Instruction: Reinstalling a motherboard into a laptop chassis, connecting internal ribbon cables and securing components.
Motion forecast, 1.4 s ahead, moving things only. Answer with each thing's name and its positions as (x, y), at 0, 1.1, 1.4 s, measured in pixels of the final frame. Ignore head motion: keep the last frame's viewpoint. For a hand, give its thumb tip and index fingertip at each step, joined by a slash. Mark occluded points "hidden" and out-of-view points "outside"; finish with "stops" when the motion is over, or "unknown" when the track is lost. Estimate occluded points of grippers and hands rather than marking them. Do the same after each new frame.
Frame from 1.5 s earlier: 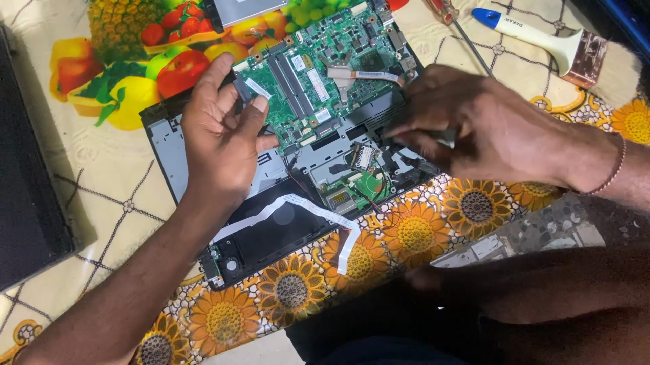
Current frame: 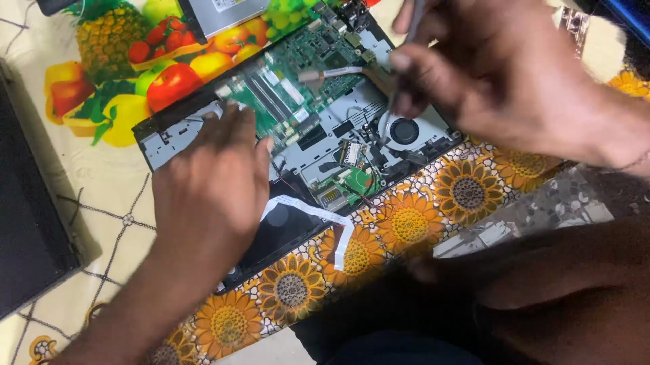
long red-handled screwdriver: (414, 25) (371, 40) (367, 44)
left hand: (269, 144)/(247, 110) (357, 148)/(368, 130) (360, 144)/(366, 122)
right hand: (397, 65)/(401, 44) (355, 91)/(377, 86) (372, 92)/(346, 78)

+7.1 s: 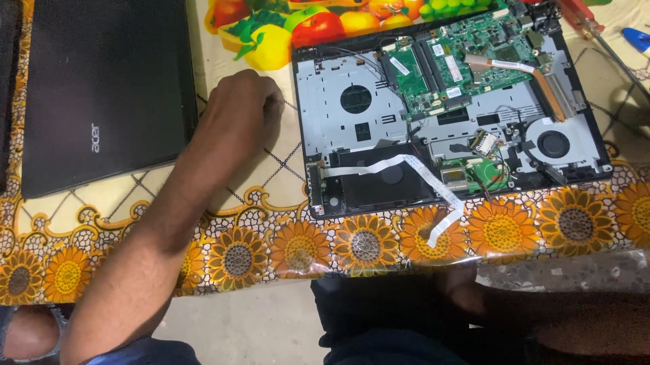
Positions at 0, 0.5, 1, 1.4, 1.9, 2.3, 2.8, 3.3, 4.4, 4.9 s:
small wireless card with white label: (484, 143) (484, 143) (484, 143) (484, 143) (484, 143) (506, 152) (541, 179) (548, 187) stops
left hand: (271, 101)/(275, 115) (292, 6)/(283, 23) (270, 69)/(293, 63) (286, 59)/(294, 52) (416, 126)/(437, 98) (414, 146)/(427, 129) (398, 152)/(419, 137) (417, 149)/(425, 128) (412, 163)/(407, 146) (389, 139)/(402, 121)

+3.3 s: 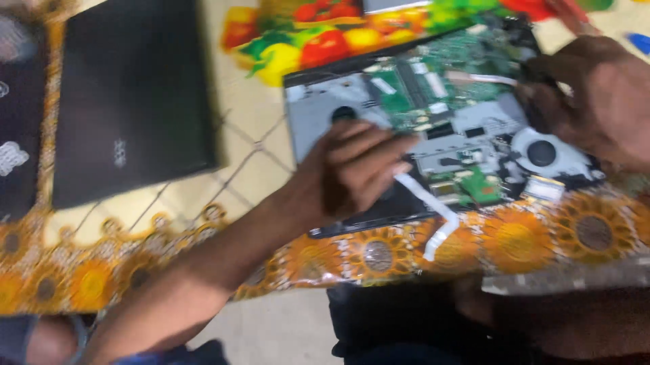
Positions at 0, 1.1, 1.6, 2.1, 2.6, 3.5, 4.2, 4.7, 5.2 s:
green motherboard with copper heat pipe: (444, 81) (444, 81) (444, 81) (444, 81) (451, 78) (452, 82) (452, 81) (455, 94) (525, 42)
left hand: (406, 159)/(411, 139) (403, 173)/(396, 157) (378, 152)/(389, 134) (397, 167)/(383, 163) (404, 186)/(375, 182) (399, 172)/(399, 157) (398, 167)/(399, 150) (402, 167)/(410, 137) (398, 159)/(402, 136)
right hand: (523, 84)/(524, 70) (530, 91)/(515, 66) (528, 96)/(558, 50) (554, 104)/(576, 76) (501, 103)/(492, 64) (537, 103)/(554, 100) (544, 112)/(534, 84) (541, 118)/(533, 56) (632, 62)/(588, 12)

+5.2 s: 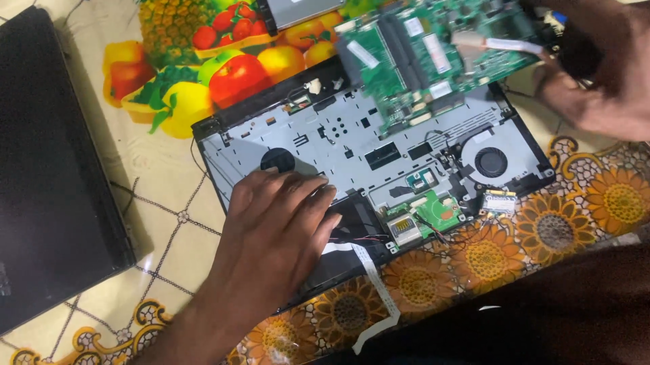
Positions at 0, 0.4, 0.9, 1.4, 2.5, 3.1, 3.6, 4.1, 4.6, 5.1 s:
green motherboard with copper heat pipe: (447, 49) (407, 109) (404, 112) (401, 120) (405, 120) (408, 126) (420, 118) (428, 116) (433, 114) (432, 111)
left hand: (335, 221)/(334, 194) (296, 189)/(302, 164) (254, 187)/(259, 197) (338, 197)/(334, 165) (332, 188)/(333, 154) (298, 178)/(313, 130) (332, 181)/(333, 139) (362, 199)/(357, 160) (366, 191)/(359, 151) (348, 172)/(347, 134)
right hand: (558, 54)/(505, 3) (506, 102)/(472, 73) (507, 113)/(471, 62) (498, 123)/(467, 76) (496, 116)/(461, 99) (499, 126)/(465, 120) (544, 127)/(545, 127) (533, 155)/(547, 155) (533, 153)/(542, 148) (545, 103)/(517, 78)

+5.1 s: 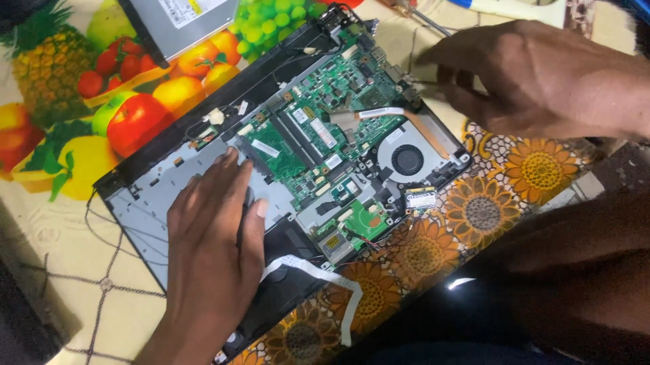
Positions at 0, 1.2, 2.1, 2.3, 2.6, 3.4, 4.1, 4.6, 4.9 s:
left hand: (257, 207)/(252, 165) (223, 209)/(228, 153) (227, 223)/(255, 163) (281, 226)/(276, 171) (279, 225)/(272, 173) (280, 241)/(275, 178) (285, 240)/(277, 179) (282, 238)/(272, 177) (281, 236)/(272, 171)
right hand: (442, 92)/(413, 70) (421, 87)/(372, 64) (413, 90)/(387, 34) (431, 70)/(401, 45) (414, 43)/(390, 11) outside (354, 8)/(358, 30) outside/(323, 15) (364, 30)/(354, 29)

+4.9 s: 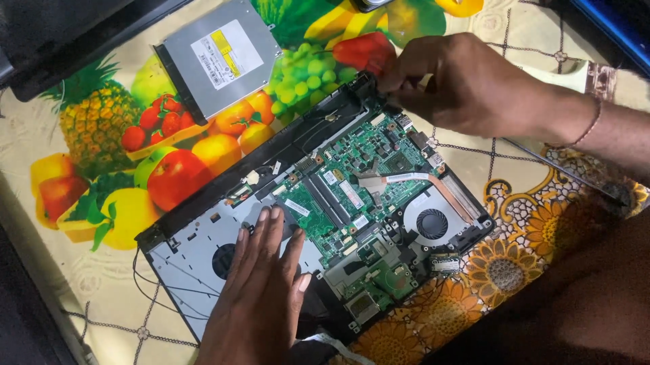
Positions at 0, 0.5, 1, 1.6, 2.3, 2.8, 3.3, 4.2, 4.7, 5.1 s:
left hand: (308, 287)/(303, 228) (308, 286)/(313, 239) (310, 281)/(317, 243) (308, 286)/(313, 239) (301, 284)/(315, 251) (305, 307)/(311, 281) (289, 312)/(271, 304) (199, 313)/(234, 266) (333, 293)/(337, 270) (331, 285)/(335, 260)
right hand: (395, 102)/(386, 100) (421, 141)/(391, 122) (428, 157)/(383, 88) (435, 166)/(382, 103) (439, 162)/(399, 122) (446, 164)/(408, 121) (458, 171)/(415, 114) (477, 346)/outside (444, 152)/(477, 131) (507, 144)/(538, 152)

